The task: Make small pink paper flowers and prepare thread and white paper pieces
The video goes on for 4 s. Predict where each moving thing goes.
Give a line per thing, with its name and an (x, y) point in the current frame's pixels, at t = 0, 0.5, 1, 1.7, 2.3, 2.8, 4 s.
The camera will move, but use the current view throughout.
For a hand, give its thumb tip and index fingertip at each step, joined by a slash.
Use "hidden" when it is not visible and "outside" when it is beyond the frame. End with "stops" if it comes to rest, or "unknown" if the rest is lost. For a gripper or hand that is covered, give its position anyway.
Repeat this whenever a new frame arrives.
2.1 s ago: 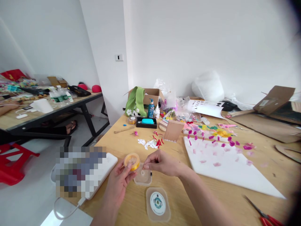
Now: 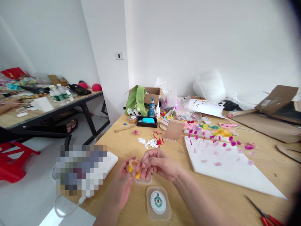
orange thread spool: (135, 169) (137, 171) (139, 172) (137, 171) (133, 167) (136, 169) (143, 172)
left hand: (137, 167)/(135, 159) (141, 176)/(137, 160) (143, 183)/(137, 161) (137, 181)/(135, 159) (128, 172)/(130, 157) (137, 178)/(133, 157) (139, 166)/(140, 164)
right hand: (144, 163)/(144, 166) (143, 161)/(143, 164) (142, 160)/(145, 163) (144, 160)/(148, 165) (143, 151)/(143, 161) (143, 152)/(144, 159) (144, 165)/(144, 164)

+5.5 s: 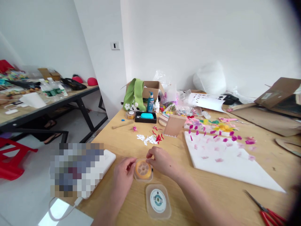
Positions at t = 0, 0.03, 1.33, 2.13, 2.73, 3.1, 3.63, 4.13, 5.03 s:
clear case lid with round label: (158, 201) (158, 201) (158, 201) (158, 201) (158, 201) (158, 201) (157, 199) (144, 170) (142, 170)
left hand: (135, 163)/(138, 161) (135, 164)/(138, 161) (138, 166)/(143, 164) (137, 167)/(141, 161) (132, 163)/(135, 158) (130, 160)/(131, 156) (130, 160)/(130, 154) (128, 159)/(131, 154) (133, 161)/(134, 157)
right hand: (150, 160)/(148, 160) (150, 160)/(148, 160) (152, 157)/(152, 160) (152, 162)/(149, 159) (151, 159)/(145, 159) (154, 186)/(150, 175) outside/(153, 190) (149, 185)/(142, 162) (144, 184)/(138, 163)

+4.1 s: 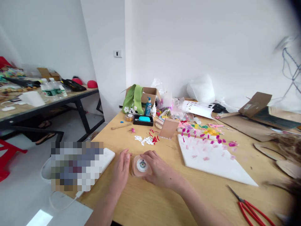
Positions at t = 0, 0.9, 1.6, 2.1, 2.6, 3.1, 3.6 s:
clear plastic case base: (140, 169) (138, 169) (139, 165) (139, 162) (140, 157) (140, 158) (136, 163)
clear case lid with round label: (142, 165) (140, 166) (140, 162) (139, 161) (141, 162) (140, 163) (136, 162)
left hand: (128, 155)/(130, 151) (132, 157)/(132, 155) (134, 158)/(131, 153) (136, 159)/(132, 151) (138, 161)/(137, 153) (137, 158)/(139, 154) (133, 154)/(136, 159)
right hand: (145, 178)/(140, 158) (141, 178)/(137, 160) (142, 174)/(139, 152) (142, 161)/(143, 146) (144, 157)/(144, 157) (144, 159)/(144, 159) (140, 157)/(141, 162)

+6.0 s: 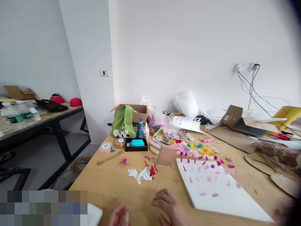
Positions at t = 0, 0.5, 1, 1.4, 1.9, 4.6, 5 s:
bunch of white paper cutouts: (143, 175) (146, 173) (147, 182) (148, 203) (148, 205) (142, 200) (141, 196)

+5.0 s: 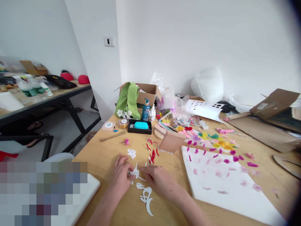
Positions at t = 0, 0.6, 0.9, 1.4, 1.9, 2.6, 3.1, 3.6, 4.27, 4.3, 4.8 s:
bunch of white paper cutouts: (138, 176) (138, 178) (139, 179) (139, 180) (140, 182) (142, 189) (141, 188) stops
left hand: (130, 175)/(132, 173) (131, 177)/(134, 175) (132, 178)/(135, 176) (135, 179)/(136, 177) (132, 179)/(135, 176) (133, 192)/(133, 194) (132, 175)/(133, 178) (130, 178)/(130, 181) (131, 187)/(132, 188) (130, 186)/(132, 187) (130, 182)/(132, 184)
right hand: (148, 173)/(142, 178) (147, 170)/(143, 176) (145, 174)/(141, 177) (146, 178)/(144, 178) (155, 175)/(155, 174) (163, 183)/(160, 186) (158, 187)/(144, 189) (159, 187)/(143, 188) (157, 180)/(145, 186) stops

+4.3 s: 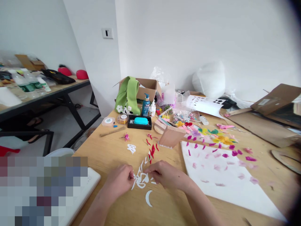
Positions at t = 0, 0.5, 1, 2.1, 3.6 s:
left hand: (130, 179)/(132, 180) (130, 176)/(132, 177) (130, 176)/(132, 177) (130, 179)/(133, 176) (135, 170)/(133, 173)
right hand: (157, 173)/(144, 178) (157, 174)/(146, 178) (156, 171)/(149, 176) (156, 181)/(154, 182) (147, 169)/(148, 174)

